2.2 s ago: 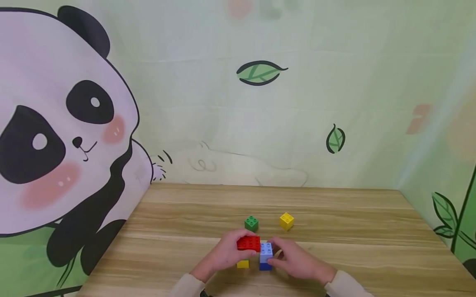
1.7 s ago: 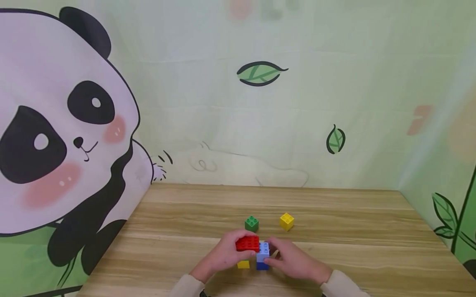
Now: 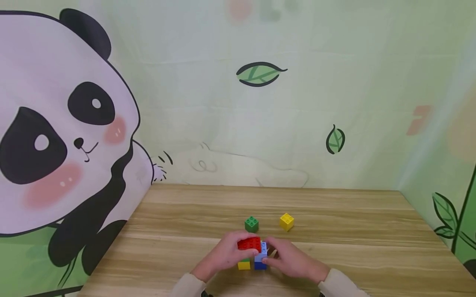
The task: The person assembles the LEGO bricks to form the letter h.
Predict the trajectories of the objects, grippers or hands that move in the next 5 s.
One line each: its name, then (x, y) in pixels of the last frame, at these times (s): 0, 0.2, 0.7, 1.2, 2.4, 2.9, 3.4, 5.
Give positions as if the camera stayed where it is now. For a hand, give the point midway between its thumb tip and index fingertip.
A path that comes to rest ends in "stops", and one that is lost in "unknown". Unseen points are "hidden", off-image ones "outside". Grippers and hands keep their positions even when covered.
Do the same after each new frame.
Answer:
red, green and yellow brick stack: (248, 248) (247, 248) (248, 248) (247, 249) (245, 250) (246, 251) (249, 252) (257, 252)
light and dark blue brick stack: (261, 257) (261, 257) (261, 256) (260, 257) (260, 257) (261, 258) (263, 259) (273, 259)
left hand: (256, 237) (255, 237) (256, 237) (255, 239) (242, 239) (242, 239) (244, 240) (253, 240)
right hand: (255, 244) (254, 244) (254, 244) (254, 244) (255, 245) (265, 237) (276, 223) (278, 220)

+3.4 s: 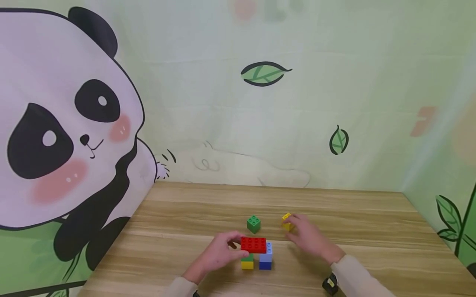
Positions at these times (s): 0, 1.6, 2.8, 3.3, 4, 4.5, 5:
yellow square brick: (287, 220) (287, 223) (287, 229) (282, 226) (272, 228) (260, 235) (254, 239)
right hand: (278, 223) (280, 220) (280, 220) (274, 218) (265, 219) (254, 226) (249, 230)

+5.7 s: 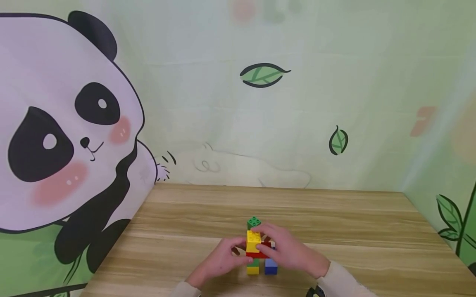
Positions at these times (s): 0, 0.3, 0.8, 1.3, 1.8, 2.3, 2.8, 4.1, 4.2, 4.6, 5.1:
red, green and yellow brick stack: (256, 256) (256, 257) (256, 258) (254, 263) (254, 264) (254, 264) (254, 264) (249, 264) (248, 264) (245, 264) (243, 257)
light and dark blue brick stack: (271, 266) (271, 267) (271, 268) (271, 270) (271, 270) (271, 270) (271, 271) (266, 271) (265, 270) (262, 270) (258, 263)
yellow square brick: (254, 242) (253, 243) (254, 244) (253, 245) (253, 245) (253, 245) (253, 245) (247, 244) (246, 244) (242, 243) (238, 244)
left hand: (252, 242) (252, 243) (252, 244) (252, 245) (252, 245) (252, 245) (252, 245) (248, 243) (247, 243) (244, 243) (239, 243)
right hand: (248, 231) (248, 234) (248, 237) (247, 239) (247, 238) (247, 238) (247, 239) (243, 236) (242, 236) (240, 236) (253, 218)

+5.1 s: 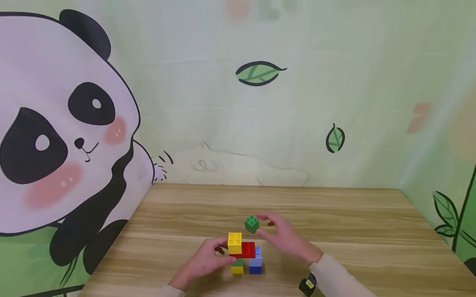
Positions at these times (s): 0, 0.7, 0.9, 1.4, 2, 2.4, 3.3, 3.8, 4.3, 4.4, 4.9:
yellow square brick: (235, 243) (234, 243) (234, 243) (235, 243) (238, 242) (240, 241) stops
green square brick: (251, 224) (251, 224) (251, 223) (251, 224) (255, 225) (258, 227) (266, 223) (267, 222) (262, 224) (259, 225) (251, 229)
right hand: (251, 217) (250, 217) (248, 215) (246, 216) (249, 219) (253, 220) (260, 216) (261, 215) (255, 217) (253, 218) (244, 220)

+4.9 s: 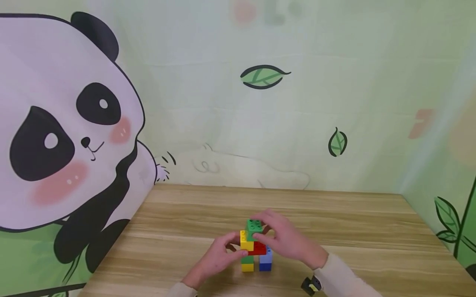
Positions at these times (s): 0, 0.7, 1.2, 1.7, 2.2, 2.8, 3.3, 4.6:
right hand: (246, 221) (243, 224) (242, 225) (241, 226) (240, 226) (240, 226) (239, 226) (257, 231)

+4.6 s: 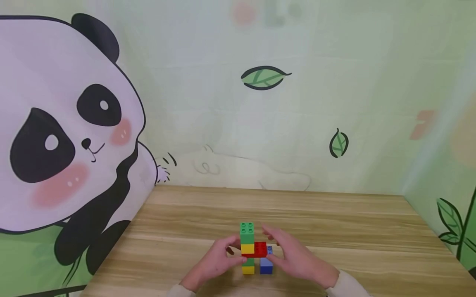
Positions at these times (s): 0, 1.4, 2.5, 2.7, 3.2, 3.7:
red, green and yellow brick stack: (251, 257) (256, 250) (257, 250) (258, 249) (258, 250) hidden
light and dark blue brick stack: (266, 263) (273, 258) (274, 257) (275, 257) (275, 257) hidden
yellow square brick: (248, 248) (254, 231) (255, 226) (256, 226) (256, 227) hidden
green square brick: (247, 233) (254, 215) (254, 213) (256, 214) (256, 216) hidden
left hand: (246, 242) (250, 231) (256, 237) stops

